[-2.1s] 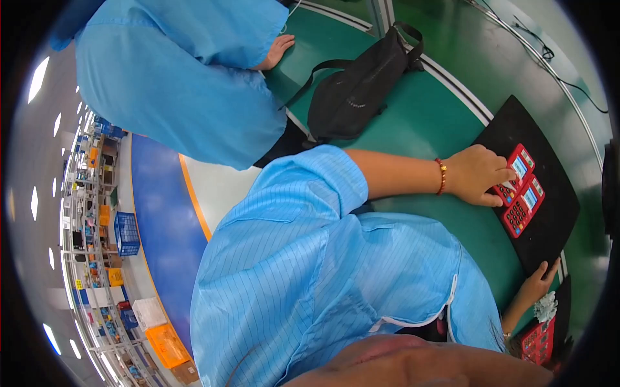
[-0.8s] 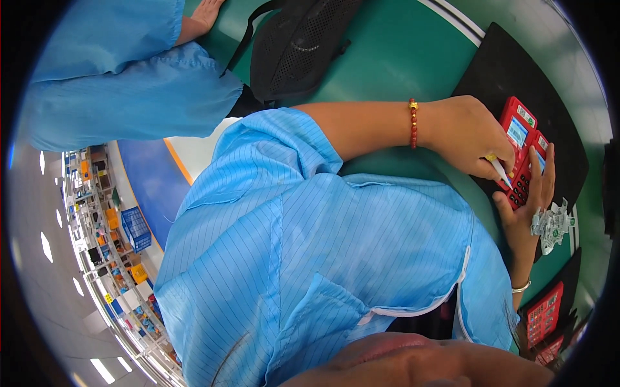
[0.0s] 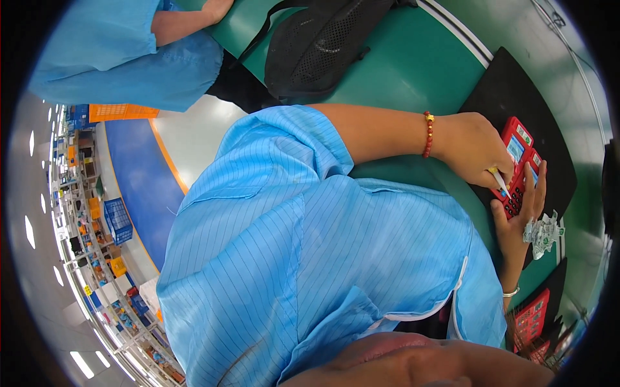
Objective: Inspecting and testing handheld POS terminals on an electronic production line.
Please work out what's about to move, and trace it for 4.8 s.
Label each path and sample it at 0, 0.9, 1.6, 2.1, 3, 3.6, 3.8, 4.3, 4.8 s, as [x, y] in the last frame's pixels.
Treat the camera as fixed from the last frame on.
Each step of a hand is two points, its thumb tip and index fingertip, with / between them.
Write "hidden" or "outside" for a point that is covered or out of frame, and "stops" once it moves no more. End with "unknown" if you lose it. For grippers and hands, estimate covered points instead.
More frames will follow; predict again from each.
yellow-handled white tweezers: [498, 178] [356, 29] [274, 34] [282, 22] [304, 25] [305, 22] [302, 16] [308, 2] [323, 15]
left hand: [492, 189]/[499, 181] [353, 36]/[364, 23] [299, 42]/[297, 26] outside outside outside outside outside outside

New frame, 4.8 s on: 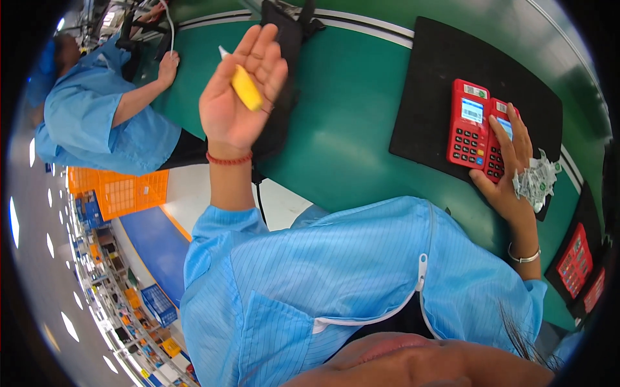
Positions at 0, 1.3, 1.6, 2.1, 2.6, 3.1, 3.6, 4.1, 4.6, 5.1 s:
yellow-handled white tweezers: [242, 84] [440, 106] [442, 108] [454, 108] [445, 107] [439, 95] [442, 83] [461, 88] [478, 94] [493, 100]
clump of white and green stickers: [536, 180] [522, 213] [522, 201] [522, 198] [519, 196] [518, 204] [514, 224] [539, 141] [539, 142] [534, 141]
left hand: [223, 58]/[259, 28] [454, 115]/[457, 82] [456, 112]/[454, 81] [465, 119]/[477, 85] [460, 116]/[461, 83] [458, 100]/[451, 71] [451, 91]/[454, 65] [471, 84]/[475, 81] [474, 88]/[482, 88] [488, 104]/[493, 95]
right hand: [475, 169]/[493, 118] [454, 194]/[470, 138] [452, 191]/[475, 135] [455, 180]/[478, 136] [454, 178]/[475, 137] [458, 176]/[479, 137] [453, 200]/[469, 162] [479, 125]/[502, 89] [479, 130]/[500, 91] [474, 136]/[504, 95]

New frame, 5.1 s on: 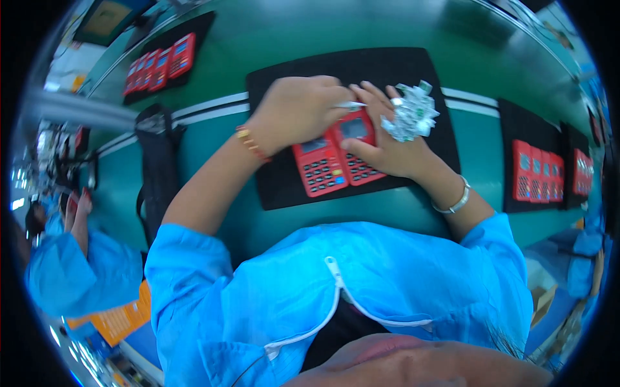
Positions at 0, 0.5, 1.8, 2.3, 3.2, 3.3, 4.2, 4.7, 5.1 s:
yellow-handled white tweezers: [347, 104] [331, 113] [379, 121] [260, 165] [212, 54] [200, 34] [244, 35] [270, 181] [297, 171]
red POS terminal: [319, 160] [319, 160] [319, 160] [319, 160] [367, 67] [350, 47] [345, 57] [425, 135] [425, 135]
red POS terminal: [359, 143] [359, 143] [359, 143] [359, 143] [412, 77] [389, 52] [379, 63] [459, 154] [459, 154]
black mat tray: [352, 126] [352, 126] [352, 126] [326, 115] [357, 58] [335, 43] [342, 54] [373, 163] [373, 163]
red POS terminal: [181, 55] [181, 55] [181, 55] [181, 55] hidden hidden [317, 42] [387, 151] [387, 151]
red POS terminal: [161, 70] [161, 70] [161, 70] [161, 70] hidden hidden [279, 50] [347, 158] [347, 158]
red POS terminal: [148, 72] [148, 72] [148, 72] [148, 72] hidden hidden [255, 39] [275, 153] [301, 157]
clump of white and green stickers: [411, 111] [421, 122] [393, 143] [443, 112] [506, 93] [487, 65] [471, 69] [519, 171] [470, 185]
left hand: [344, 112]/[347, 99] [327, 125]/[340, 99] [374, 138]/[361, 137] [271, 182]/[267, 135] [217, 64]/[229, 61] [200, 33]/[191, 29] [259, 38]/[241, 39] [302, 222]/[272, 153] [327, 198]/[298, 154]
right hand: [347, 146]/[359, 91] [352, 139]/[348, 100] [335, 191]/[337, 155] [378, 124]/[400, 70] [443, 66]/[441, 57] [425, 41]/[419, 34] [415, 55]/[425, 40] [463, 141]/[484, 110] [397, 200]/[407, 136]

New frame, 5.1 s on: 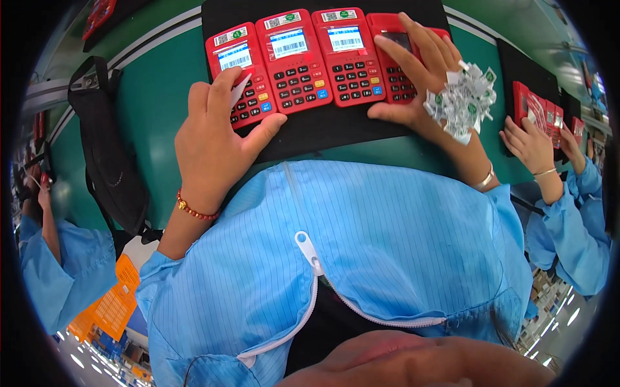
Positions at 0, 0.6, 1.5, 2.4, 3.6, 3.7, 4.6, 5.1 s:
yellow-handled white tweezers: [238, 91] [212, 96] [270, 144] [313, 132] [279, 54] [318, 29] [346, 5] hidden
red POS terminal: [241, 74] [267, 107] stops
clump of white and green stickers: [461, 100] [456, 120] [411, 122] [443, 125] [458, 53] [451, 49] [454, 49] [459, 65]
left hand: [280, 120]/[236, 70] [248, 99]/[205, 67] [271, 146]/[265, 131] [298, 139]/[290, 132] [293, 74]/[291, 34] [324, 54]/[305, 38] [343, 15]/outside [297, 25]/[326, 10]
right hand: [369, 116]/[377, 39] [345, 115]/[353, 41] [338, 128]/[329, 85] [366, 126]/[358, 75] [368, 101]/[356, 38] [363, 103]/[352, 43] [373, 103]/[363, 42] [373, 118]/[352, 43]

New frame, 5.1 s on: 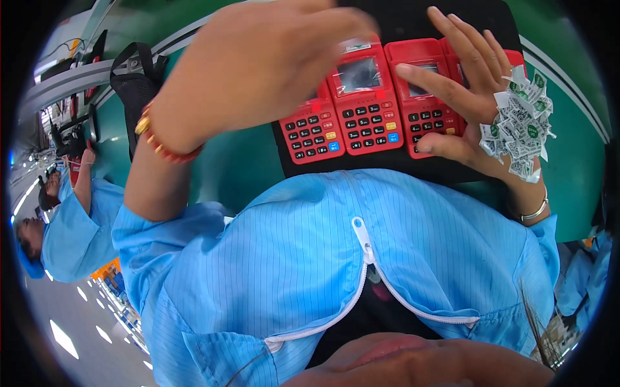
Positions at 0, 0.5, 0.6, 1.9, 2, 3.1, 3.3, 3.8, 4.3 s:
yellow-handled white tweezers: hidden hidden hidden [267, 69] [270, 65] [285, 73] [287, 74] [434, 111] [531, 125]
red POS terminal: [423, 98] [423, 98] [423, 98] [423, 98] [423, 98] [423, 98] [449, 106] [525, 141] hidden
red POS terminal: [462, 77] [462, 77] [462, 77] [462, 77] [462, 77] [462, 77] [462, 77] [556, 169] hidden
black mat tray: [402, 97] [402, 97] [402, 97] [402, 97] [402, 97] [402, 97] [402, 97] [486, 108] [556, 122]
red POS terminal: [363, 95] [363, 95] [363, 95] hidden hidden hidden hidden [495, 129] hidden
red POS terminal: [311, 125] [311, 125] [311, 125] [311, 125] [311, 125] [311, 125] [311, 125] [454, 108] hidden
clump of white and green stickers: [518, 122] [476, 119] [477, 114] [422, 117] [411, 112] [439, 120] [459, 102] hidden hidden
left hand: [346, 49]/[381, 33] [323, 74]/[320, 59] [321, 72]/[318, 60] [247, 76]/[263, 63] [248, 76]/[265, 61] [406, 102]/[397, 83] [302, 103]/[317, 67] [420, 130]/[417, 106] [516, 140]/[528, 130]
right hand: [416, 155]/[409, 68] [383, 176]/[362, 81] [384, 170]/[363, 77] [332, 176]/[305, 83] [328, 175]/[302, 81] [361, 165]/[356, 97] [387, 141]/[381, 43] unknown

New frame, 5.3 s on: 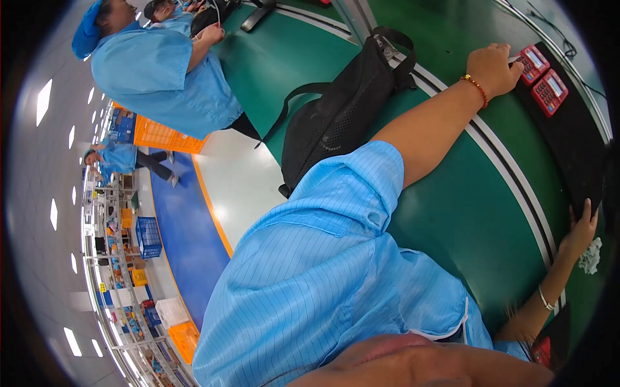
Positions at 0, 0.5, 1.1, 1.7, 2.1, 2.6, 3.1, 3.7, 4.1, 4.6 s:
yellow-handled white tweezers: [512, 60] [524, 77] [492, 152] [441, 251] [440, 245] [444, 254] [467, 216] [484, 177] [484, 182] [468, 164]
red POS terminal: [531, 64] [534, 69] [502, 155] [466, 238] [478, 239] stops
red POS terminal: [549, 92] [552, 95] [529, 190] [500, 266] stops
black mat tray: [570, 131] [571, 133] [535, 222] [478, 235] stops
clump of white and green stickers: [589, 256] [589, 256] [557, 333] [513, 320] [517, 336] [495, 330] [503, 318] [504, 313] [505, 315] [495, 315]
left hand: [518, 66]/[504, 55] [533, 110]/[519, 64] [479, 179]/[472, 147] [423, 269]/[436, 243] [428, 268]/[441, 240] [433, 270]/[444, 246] [463, 237]/[472, 215] [474, 188]/[483, 174] [474, 189]/[482, 178] [463, 177]/[468, 165]
right hand: [589, 199]/[590, 196] [589, 198]/[592, 196] [553, 287]/[569, 272] [454, 286]/[518, 248] [463, 290]/[540, 261] [447, 291]/[482, 255] [466, 279]/[489, 255] [469, 278]/[490, 254] [470, 278]/[490, 255] [459, 274]/[478, 248]

